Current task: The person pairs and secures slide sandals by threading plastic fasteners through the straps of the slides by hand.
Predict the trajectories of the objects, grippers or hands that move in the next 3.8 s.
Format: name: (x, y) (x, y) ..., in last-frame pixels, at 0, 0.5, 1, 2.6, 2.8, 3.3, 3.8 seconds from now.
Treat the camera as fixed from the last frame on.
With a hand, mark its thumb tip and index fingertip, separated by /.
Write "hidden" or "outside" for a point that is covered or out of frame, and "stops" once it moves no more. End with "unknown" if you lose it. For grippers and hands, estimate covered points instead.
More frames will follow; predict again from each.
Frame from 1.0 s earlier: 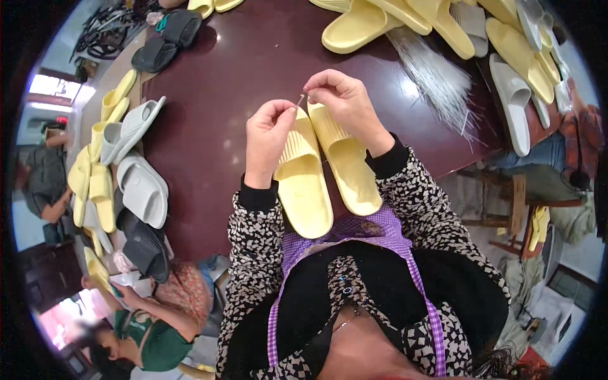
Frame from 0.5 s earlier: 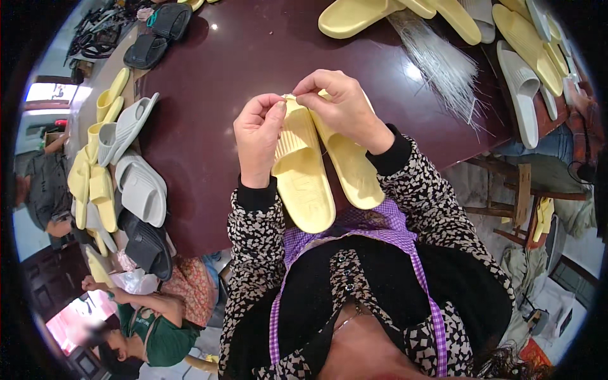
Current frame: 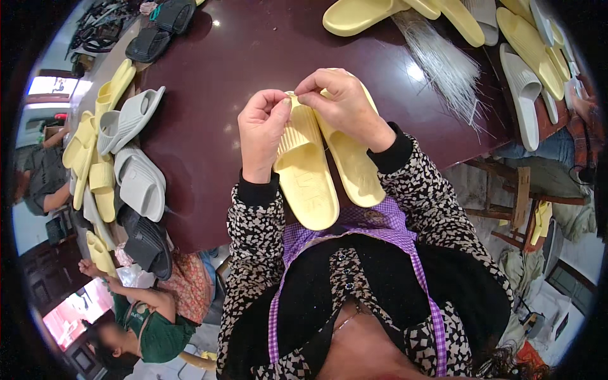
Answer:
yellow slide sandal: (305, 166) (305, 166) (305, 166) (318, 167) (355, 163) hidden hidden
yellow slide sandal: (351, 152) (351, 152) (351, 152) (362, 117) (382, 103) hidden hidden
thin plastic fastener: (291, 95) (294, 100) (296, 111) (298, 86) (292, 92) hidden hidden
left hand: (286, 98)/(286, 96) (288, 106)/(289, 102) (290, 114)/(291, 109) (237, 100)/(236, 93) (236, 101)/(235, 94) (244, 100)/(243, 93) (253, 102)/(252, 95)
right hand: (303, 98)/(303, 93) (305, 99)/(299, 85) (302, 109)/(298, 96) (331, 142)/(342, 140) (365, 127)/(371, 124) unknown

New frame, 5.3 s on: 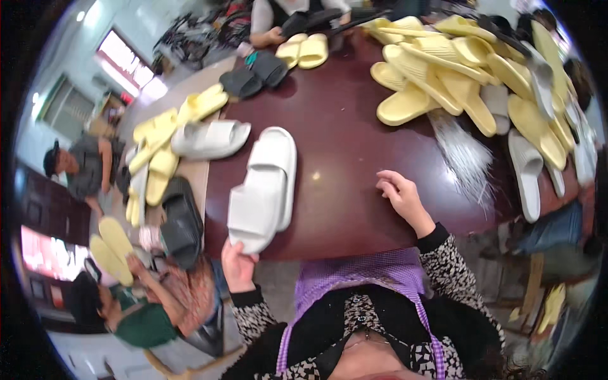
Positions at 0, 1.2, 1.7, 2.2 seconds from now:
light grey slide sandal: (255, 207) (328, 192) (287, 193) (297, 184)
light grey slide sandal: (274, 166) (378, 183) (400, 191) (374, 180)
left hand: (240, 241)/(240, 228) (281, 213)/(290, 210) (241, 206)/(243, 191) (254, 149)/(262, 142)
right hand: (384, 183)/(380, 175) (402, 184)/(397, 183) (424, 178)/(418, 177) (381, 124)/(379, 121)

